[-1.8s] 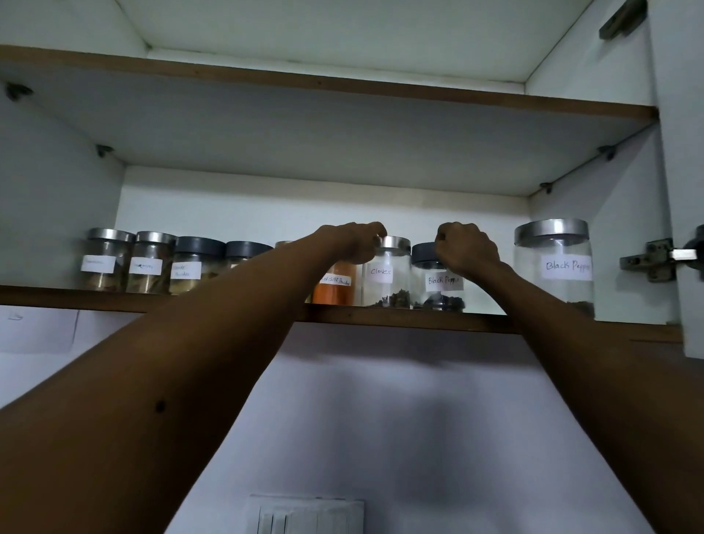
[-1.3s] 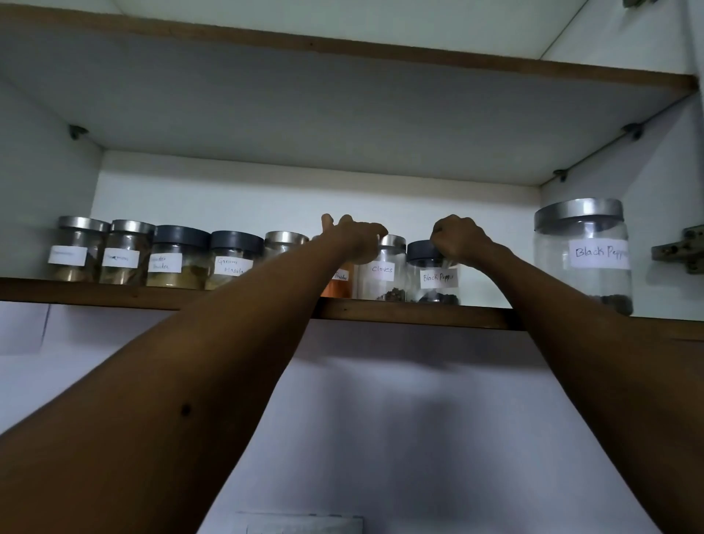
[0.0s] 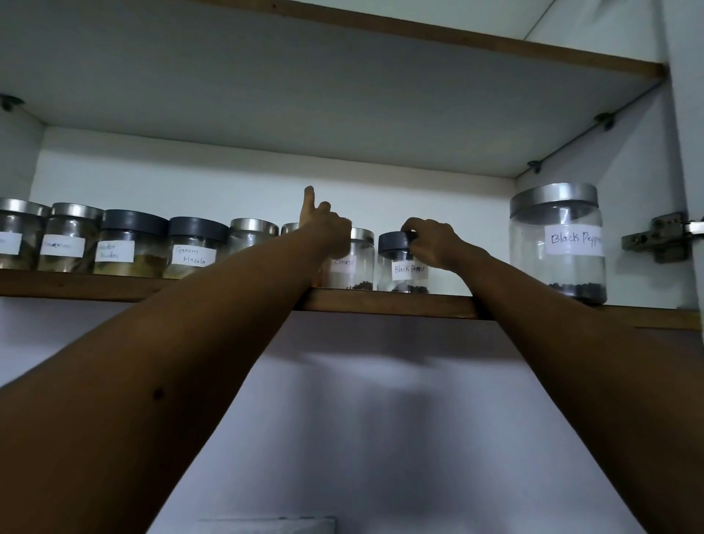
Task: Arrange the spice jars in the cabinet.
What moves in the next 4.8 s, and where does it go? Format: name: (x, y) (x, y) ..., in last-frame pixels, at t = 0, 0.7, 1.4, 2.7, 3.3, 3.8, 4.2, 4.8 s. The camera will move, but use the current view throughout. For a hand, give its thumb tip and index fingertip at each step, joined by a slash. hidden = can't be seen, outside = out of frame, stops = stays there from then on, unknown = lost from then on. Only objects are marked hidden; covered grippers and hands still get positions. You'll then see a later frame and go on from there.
steel-lidded black pepper jar: (558, 244) (558, 244) (558, 244) (535, 280) (536, 252) (498, 260) (467, 266) (447, 269)
left hand: (343, 239)/(341, 223) (351, 243)/(376, 223) (329, 288)/(324, 292) (472, 310)/(447, 293) (475, 307)/(453, 284) (473, 311)/(411, 307) (471, 308)/(411, 304) (470, 307)/(411, 301)
right hand: (414, 245)/(404, 239) (417, 250)/(403, 237) (416, 271)/(408, 256) (543, 211)/(533, 197) (590, 271)/(560, 192) (528, 270)/(514, 214) (484, 274)/(476, 231) (466, 274)/(457, 234)

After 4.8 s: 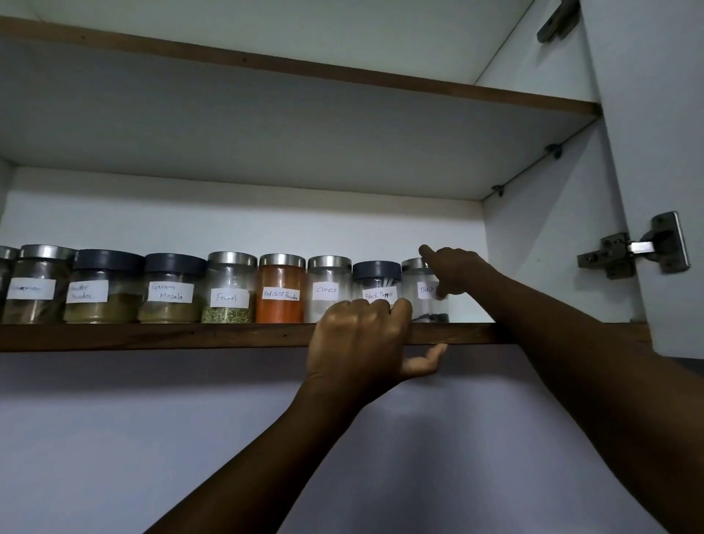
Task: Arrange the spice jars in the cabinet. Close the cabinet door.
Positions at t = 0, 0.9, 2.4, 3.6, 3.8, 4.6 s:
wooden cabinet door, right-hinged: (655, 171) (655, 171) outside outside outside outside
left hand: (441, 333)/(385, 329) (447, 332)/(391, 313) unknown
right hand: (441, 295)/(430, 257) (442, 257)/(453, 270) unknown

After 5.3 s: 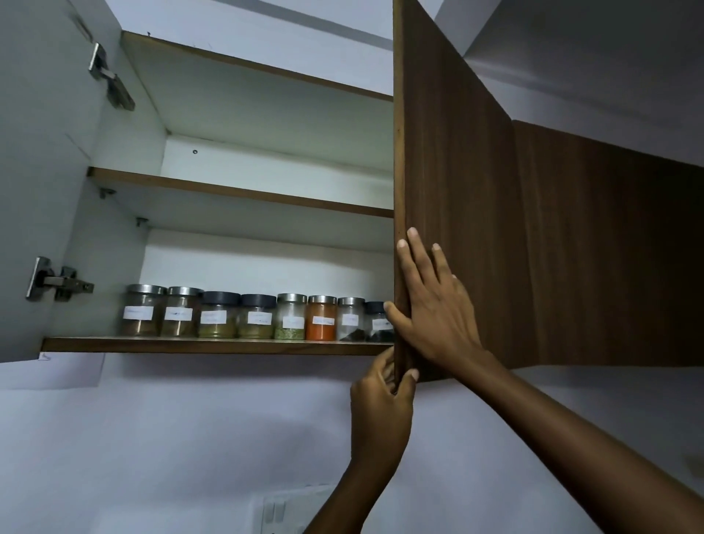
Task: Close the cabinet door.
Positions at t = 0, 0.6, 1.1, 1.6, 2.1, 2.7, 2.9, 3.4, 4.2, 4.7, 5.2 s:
wooden cabinet door, right-hinged: (462, 215) (430, 235) (429, 241) (429, 245) (431, 239) (431, 229) stops
wooden cabinet door, left-hinged: (42, 176) (42, 176) (42, 176) (42, 176) (42, 176) (42, 176) (42, 176) (42, 176) outside outside (83, 121)
left hand: (415, 369)/(397, 341) (344, 357)/(324, 358) (333, 355)/(324, 365) (333, 353)/(326, 366) (302, 355)/(303, 360) (165, 373)/(174, 369) (34, 363)/(64, 358) outside outside unknown
right hand: (382, 301)/(402, 236) (331, 313)/(347, 268) (329, 322)/(339, 279) (329, 329)/(344, 289) (333, 335)/(347, 310) (199, 337)/(210, 305) (110, 332)/(128, 296) outside outside unknown

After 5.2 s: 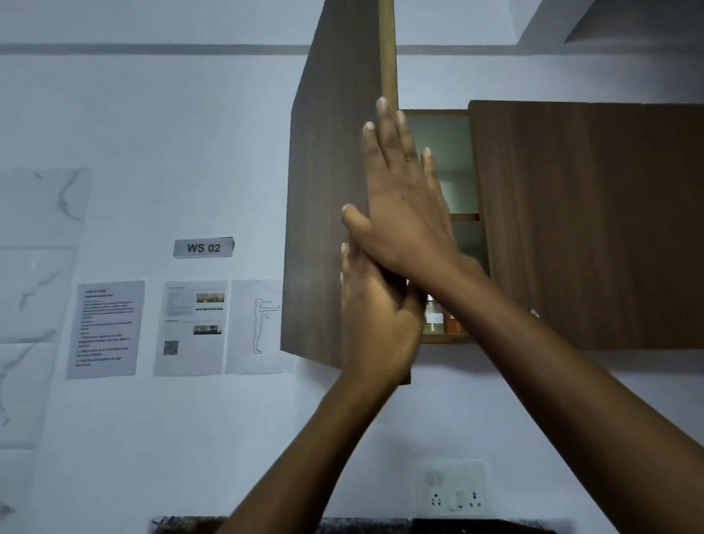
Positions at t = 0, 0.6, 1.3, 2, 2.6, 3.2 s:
wooden cabinet door, left-hinged: (339, 193) (400, 222) (405, 234) (400, 241) (394, 246) (393, 238)
left hand: (423, 265)/(383, 219) (512, 299)/(476, 256) (516, 316)/(483, 285) (496, 338)/(477, 308) (491, 345)/(477, 317) (502, 384)/(484, 371)
right hand: (350, 200)/(373, 112) (454, 236)/(487, 174) (478, 261)/(504, 221) (482, 305)/(493, 277) (483, 313)/(488, 286) (482, 357)/(488, 322)

